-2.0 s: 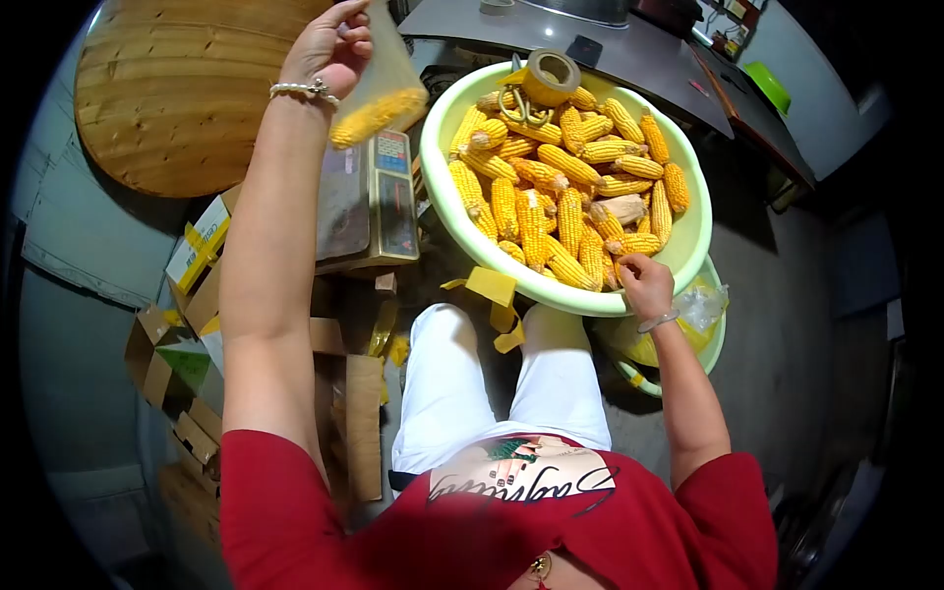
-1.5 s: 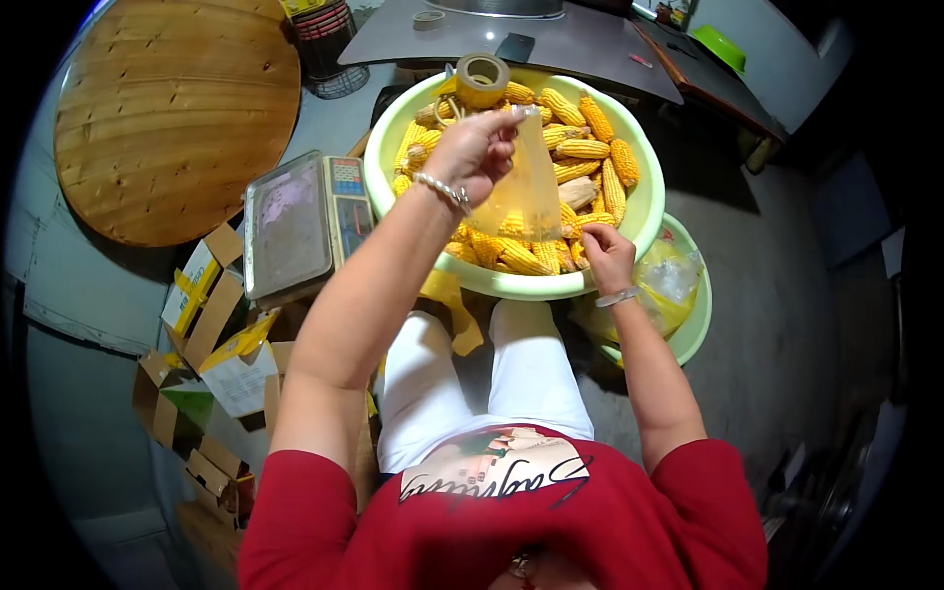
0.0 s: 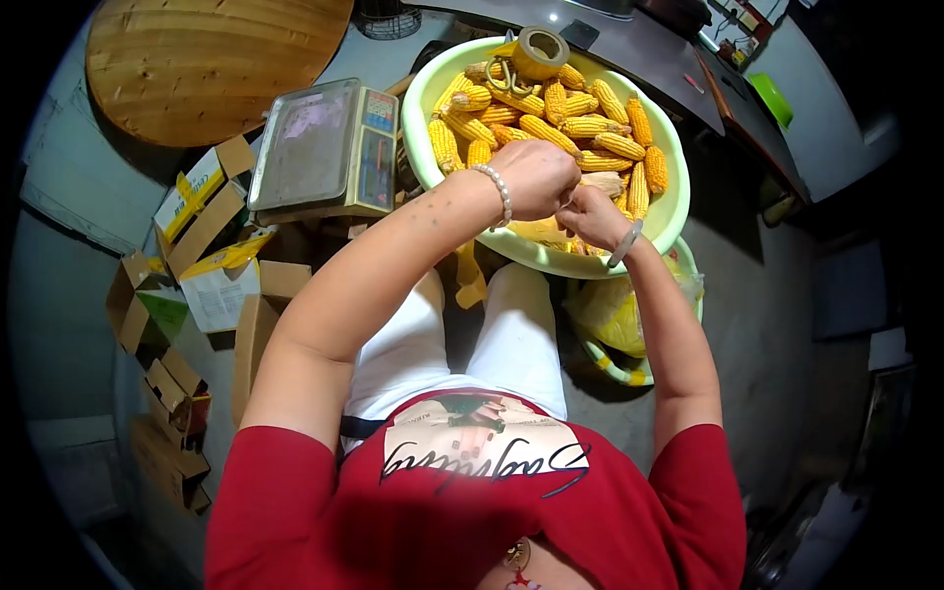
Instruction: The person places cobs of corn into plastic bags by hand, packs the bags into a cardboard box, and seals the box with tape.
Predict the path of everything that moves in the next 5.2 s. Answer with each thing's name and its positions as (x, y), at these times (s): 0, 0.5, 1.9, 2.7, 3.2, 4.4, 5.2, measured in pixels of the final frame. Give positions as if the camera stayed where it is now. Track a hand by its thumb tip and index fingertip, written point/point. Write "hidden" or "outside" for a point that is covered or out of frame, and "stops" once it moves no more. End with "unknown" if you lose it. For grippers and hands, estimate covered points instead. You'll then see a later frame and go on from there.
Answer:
clear plastic bag of corn: (543, 229) (536, 224) (537, 220) (537, 216) (545, 220) (553, 232) (423, 176)
left hand: (562, 197)/(554, 192) (544, 196)/(544, 181) (547, 198)/(561, 193) (515, 184)/(518, 183) (561, 177)/(562, 165) (571, 214)/(569, 204) (433, 89)/(440, 76)
right hand: (557, 215)/(555, 214) (546, 189)/(547, 215) (564, 193)/(564, 191) (573, 213)/(570, 205) (557, 189)/(555, 188) (568, 185)/(565, 179) (572, 224)/(567, 223)

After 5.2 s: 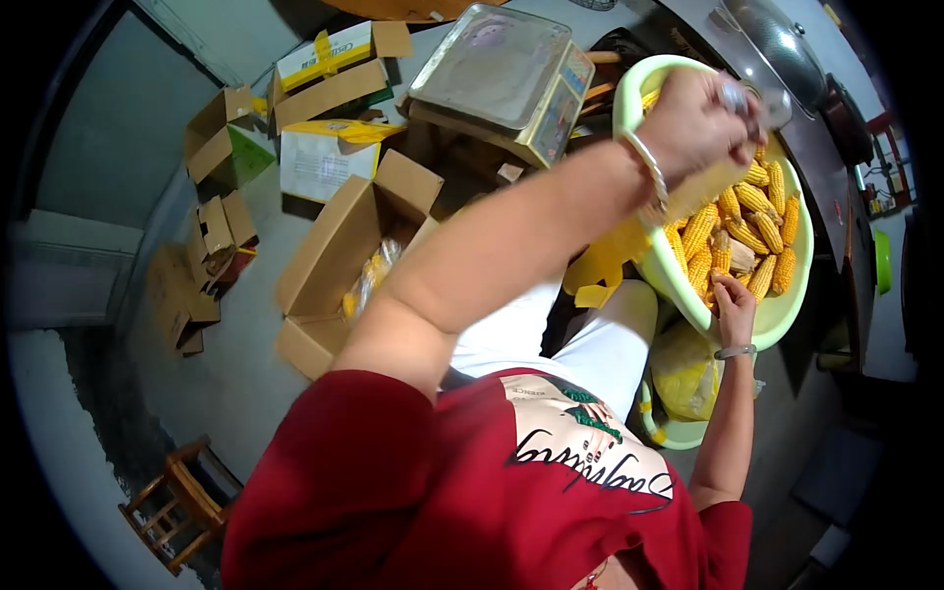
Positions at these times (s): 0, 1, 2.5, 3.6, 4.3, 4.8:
clear plastic bag of corn: (693, 189) (364, 269) (354, 292) (348, 285) (355, 301) (353, 296)
left hand: (749, 127)/(759, 121) (358, 250)/(352, 243) (372, 278)/(370, 277) (380, 263)/(379, 257) (380, 300)/(374, 290) (365, 300)/(363, 297)
right hand: (718, 283)/(714, 279) (718, 286)/(715, 283) (717, 294)/(715, 294) stops

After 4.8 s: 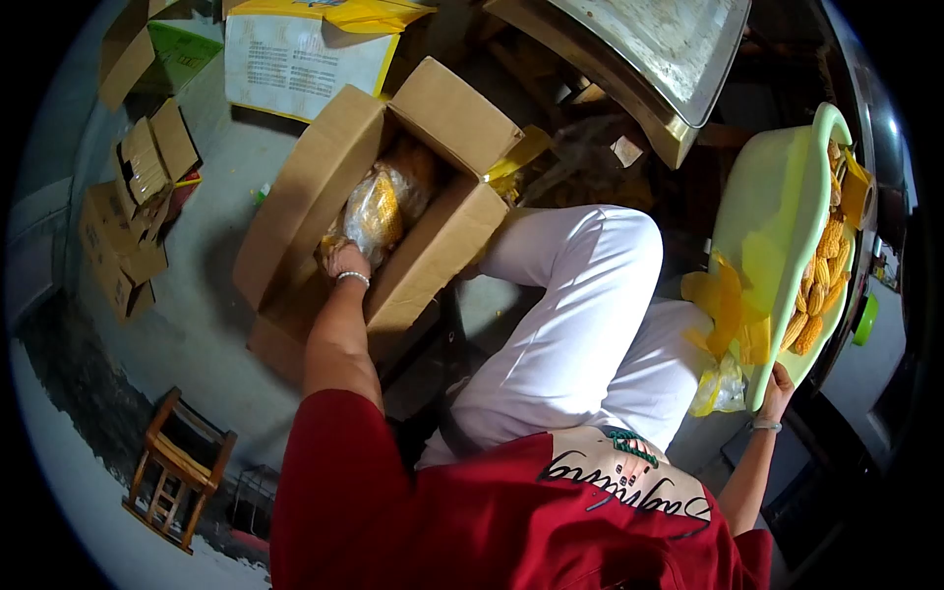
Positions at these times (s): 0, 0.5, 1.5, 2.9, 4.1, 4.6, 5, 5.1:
clear plastic bag of corn: (338, 245) (335, 250) (585, 497) stops
thin clear plastic bag: hidden hidden hidden (727, 391) (781, 491) (812, 425) (814, 424) (808, 409)
left hand: (355, 252)/(351, 245) (366, 263)/(366, 260) (664, 317)/(663, 310) (667, 309)/(667, 312) (782, 453)/(773, 426) (800, 407)/(797, 402) (800, 394)/(801, 385) (802, 406)/(801, 397)
right hand: (766, 366)/(763, 362) (768, 364)/(765, 360) (771, 431)/(772, 426) (732, 400)/(739, 395) (804, 471)/(813, 475) (815, 446)/(825, 439) (801, 461)/(823, 461) (793, 430)/(808, 429)

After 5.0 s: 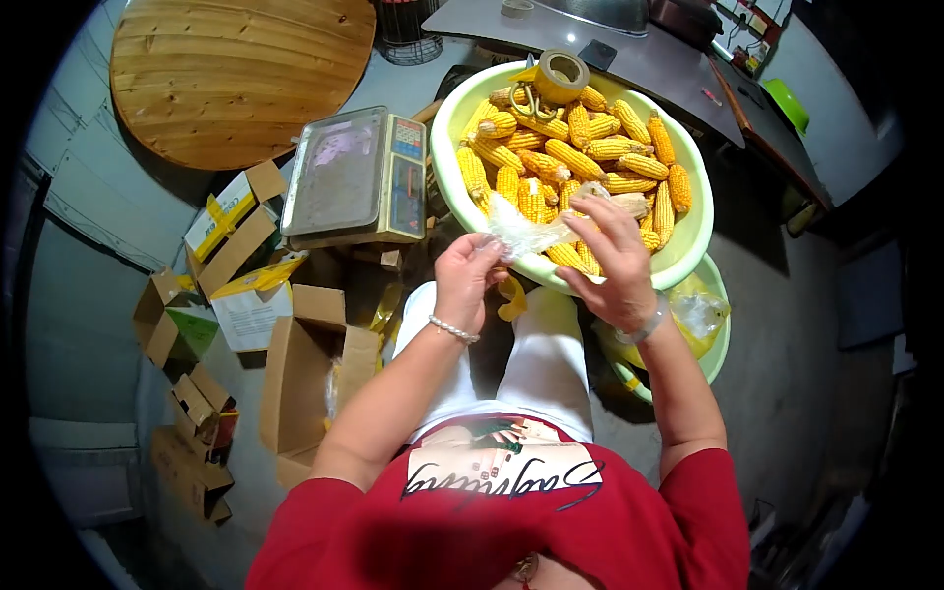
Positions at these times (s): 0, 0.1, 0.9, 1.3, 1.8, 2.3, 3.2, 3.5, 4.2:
thin clear plastic bag: (531, 232) (519, 235) (498, 228) (543, 220) (568, 236) (584, 240) (581, 237) (582, 239) (570, 236)
yellow corn cob: (609, 216) (609, 216) (609, 216) (609, 216) (609, 216) (609, 216) (616, 190) (630, 167) (554, 226)
left hand: (497, 242)/(495, 238) (509, 243)/(507, 240) (437, 199)/(436, 196) (500, 229)/(494, 214) (539, 217)/(531, 211) (545, 212)/(529, 214) (537, 206)/(524, 213) stops
right hand: (571, 258)/(575, 223) (550, 258)/(543, 240) (559, 262)/(553, 234) (587, 234)/(592, 190) (609, 266)/(603, 244) (650, 207)/(649, 203) (609, 199)/(622, 183) (629, 174)/(625, 148) (552, 243)/(550, 221)

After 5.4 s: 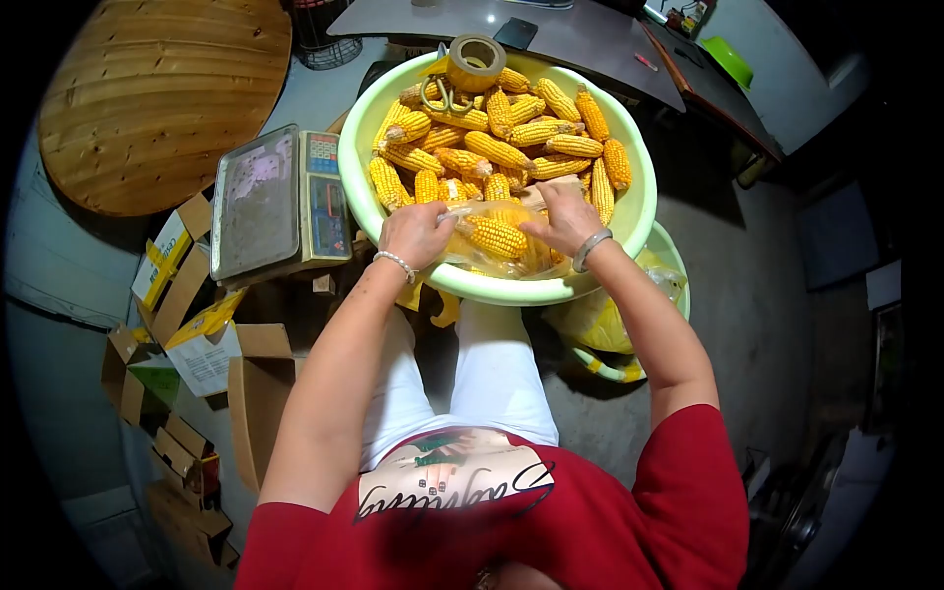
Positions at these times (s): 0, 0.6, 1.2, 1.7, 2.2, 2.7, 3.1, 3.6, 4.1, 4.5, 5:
thin clear plastic bag: (499, 240) (510, 238) (507, 239) (508, 240) (507, 240) (505, 244) (497, 247) (479, 243) (486, 242) (496, 250) (485, 246)
orange-yellow corn cob: (617, 164) (617, 164) (605, 151) (595, 166) (561, 196) (575, 167) (498, 223) (477, 263) stops
left hand: (452, 218)/(441, 223) (452, 223)/(442, 221) (455, 242)/(447, 242) (453, 240)/(442, 237) (452, 237)/(444, 231) (450, 217)/(441, 220) (447, 209)/(441, 218) (445, 207)/(440, 218) (450, 212)/(440, 222) (456, 221)/(445, 228) (456, 222)/(444, 229)
right hand: (532, 218)/(544, 199) (580, 188)/(586, 189) (609, 172)/(615, 146) (595, 182)/(608, 156) (569, 214)/(569, 189) (569, 182)/(572, 145) (497, 240)/(502, 198) (500, 266)/(503, 243) (527, 228)/(525, 221) (560, 260)/(565, 256) (518, 263)/(519, 264)

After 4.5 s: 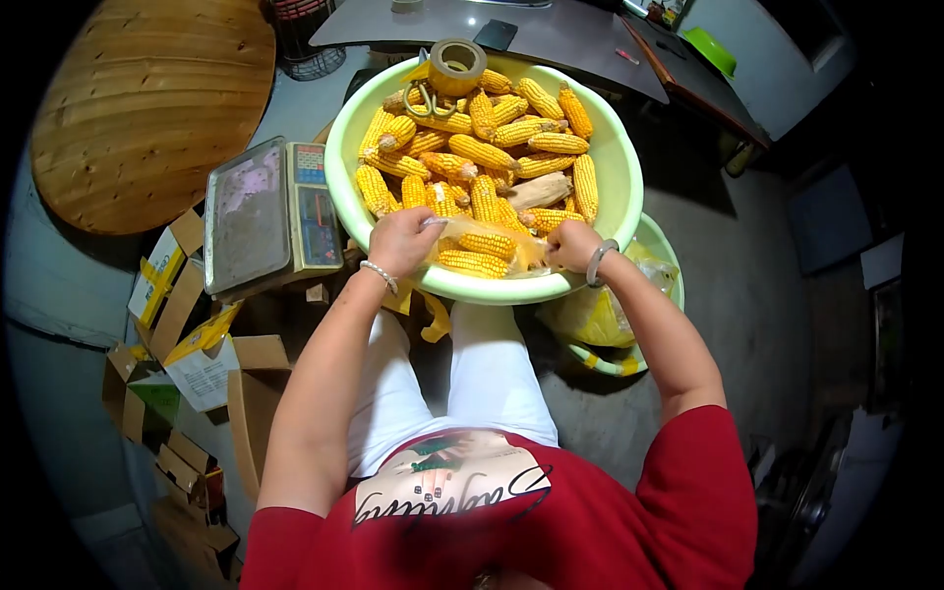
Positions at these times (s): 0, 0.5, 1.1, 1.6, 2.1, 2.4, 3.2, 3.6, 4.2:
thin clear plastic bag: (484, 251) (471, 248) (461, 215) (283, 203) (242, 222) (249, 228) (242, 238) stops
yellow corn cob: (485, 243) (485, 243) (454, 213) (279, 211) (232, 219) (239, 222) stops
orange-yellow corn cob: (474, 264) (474, 264) (464, 241) (289, 242) (246, 237) (254, 239) stops
left hand: (443, 224)/(432, 231) (442, 225)/(431, 232) (404, 168)/(411, 181) (192, 167)/(206, 176) (194, 228)/(199, 235) (215, 250)/(207, 248) (238, 317)/(242, 321) (348, 351)/(351, 352) (356, 359)/(358, 356)
right hand: (548, 257)/(553, 253) (506, 262)/(507, 263) (511, 169)/(505, 177) (315, 111)/(309, 124) (255, 180)/(258, 188) (267, 194)/(267, 190) (362, 202)/(358, 193) (431, 231)/(426, 228) (447, 231)/(446, 232)

